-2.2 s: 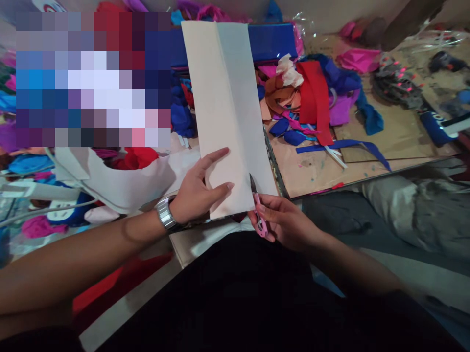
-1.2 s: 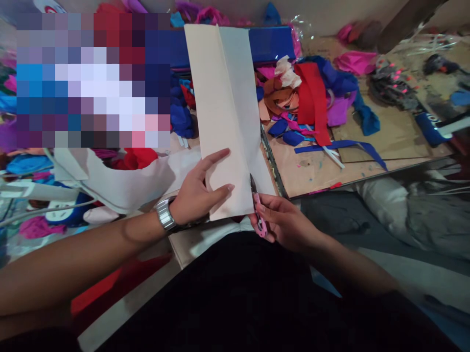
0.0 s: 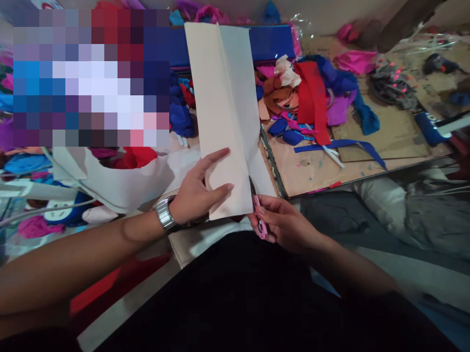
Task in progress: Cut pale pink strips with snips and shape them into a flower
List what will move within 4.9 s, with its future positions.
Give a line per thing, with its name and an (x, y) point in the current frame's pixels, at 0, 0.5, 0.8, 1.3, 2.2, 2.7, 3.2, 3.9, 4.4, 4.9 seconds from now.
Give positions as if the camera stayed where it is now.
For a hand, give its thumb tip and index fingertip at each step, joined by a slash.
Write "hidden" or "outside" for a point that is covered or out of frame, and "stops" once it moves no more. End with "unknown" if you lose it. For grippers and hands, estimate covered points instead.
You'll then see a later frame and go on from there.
left hand: (236, 188)/(230, 151) (235, 189)/(230, 152) (235, 188)/(229, 152) (234, 178)/(229, 162) (235, 180)/(229, 163) stops

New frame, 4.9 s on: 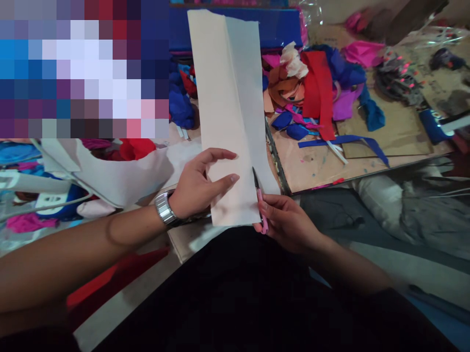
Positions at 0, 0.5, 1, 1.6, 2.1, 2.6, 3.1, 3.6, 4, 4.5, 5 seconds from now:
pale pink sheet: (233, 119) (232, 120) (232, 121) (232, 120) (234, 131) (235, 132) (235, 135) (235, 138) (236, 144) (236, 149) (238, 152)

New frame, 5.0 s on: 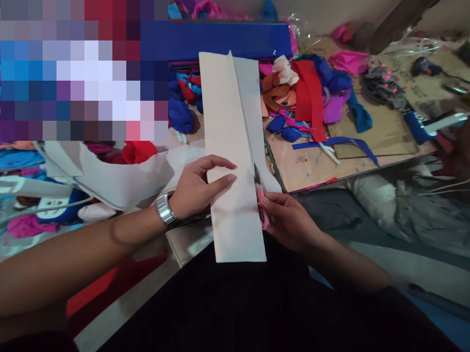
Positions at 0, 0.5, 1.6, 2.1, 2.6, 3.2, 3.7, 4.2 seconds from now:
pale pink sheet: (235, 154) (236, 157) (236, 162) (235, 163) (236, 164) (237, 164) (236, 164) (234, 159)
right hand: (259, 198)/(256, 206) (259, 198)/(256, 207) (258, 196)/(257, 207) (258, 197)/(257, 208) (261, 197)/(259, 209) (259, 196)/(258, 210) (259, 195)/(257, 207) (260, 196)/(251, 198)

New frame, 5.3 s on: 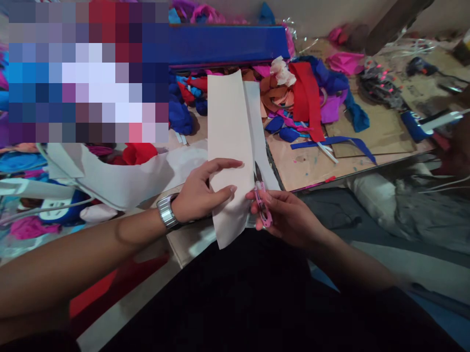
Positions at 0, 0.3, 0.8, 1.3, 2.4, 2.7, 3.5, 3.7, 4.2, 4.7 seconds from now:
pink-handled thread snips: (262, 195) (260, 200) (258, 204) (259, 203) (259, 204) (259, 202) (261, 202) (262, 201) (261, 201) (258, 203)
left hand: (237, 188)/(240, 165) (235, 178)/(235, 161) (238, 184)/(236, 162) (239, 189)/(239, 163) (244, 201)/(242, 156) (243, 201)/(242, 157) (241, 200)/(243, 159) (239, 201)/(244, 161) (240, 203)/(245, 165) (236, 178)/(229, 152)
right hand: (262, 194)/(248, 196) (261, 202)/(247, 205) (257, 211)/(245, 207) (257, 208)/(247, 207) (258, 213)/(252, 205) (258, 210)/(249, 202) (261, 207)/(252, 202) (261, 205)/(253, 201) (260, 206)/(256, 204) (256, 210)/(249, 206)

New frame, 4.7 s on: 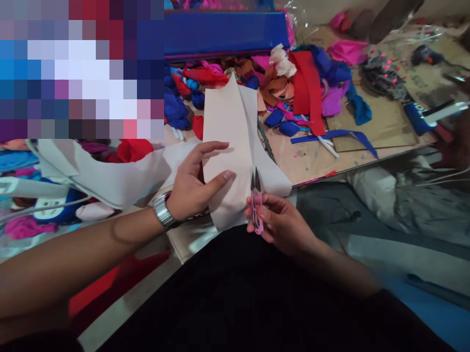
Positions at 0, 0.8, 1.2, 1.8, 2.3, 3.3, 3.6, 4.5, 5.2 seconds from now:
left hand: (235, 173)/(226, 147) (239, 185)/(235, 151) (238, 184)/(231, 143) (239, 189)/(236, 146) (232, 175)/(228, 145) (236, 178)/(230, 148) (236, 182)/(232, 149) (233, 173)/(227, 148) (236, 182)/(230, 146)

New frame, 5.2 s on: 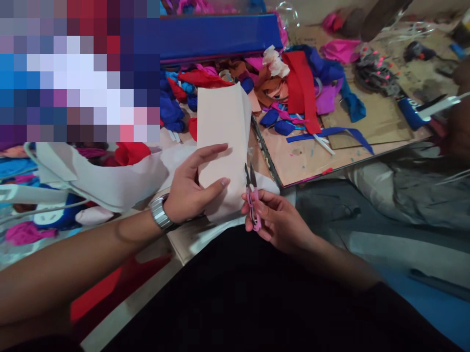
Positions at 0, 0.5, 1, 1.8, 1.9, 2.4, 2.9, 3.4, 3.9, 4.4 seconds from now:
pale pink sheet: (224, 154) (220, 145) (221, 140) (219, 137) (221, 137) (219, 143) (216, 141) (218, 148) (218, 144) (217, 142)
pink-handled thread snips: (253, 198) (253, 201) (249, 203) (248, 206) (248, 205) (249, 200) stops
left hand: (232, 182)/(225, 147) (231, 180)/(221, 144) (225, 173)/(218, 143) (221, 173)/(213, 126) (224, 175)/(213, 127) (230, 180)/(216, 132) (232, 182)/(219, 134) (228, 179)/(215, 133) (231, 182)/(215, 133) (233, 184)/(217, 133)
right hand: (252, 201)/(245, 199) (253, 206)/(245, 204) (248, 211)/(243, 205) (245, 212)/(236, 206) (246, 211)/(236, 204) (246, 207)/(237, 197) (249, 205)/(239, 198) (248, 211)/(241, 203) (248, 207)/(241, 200) (247, 205)/(239, 201)

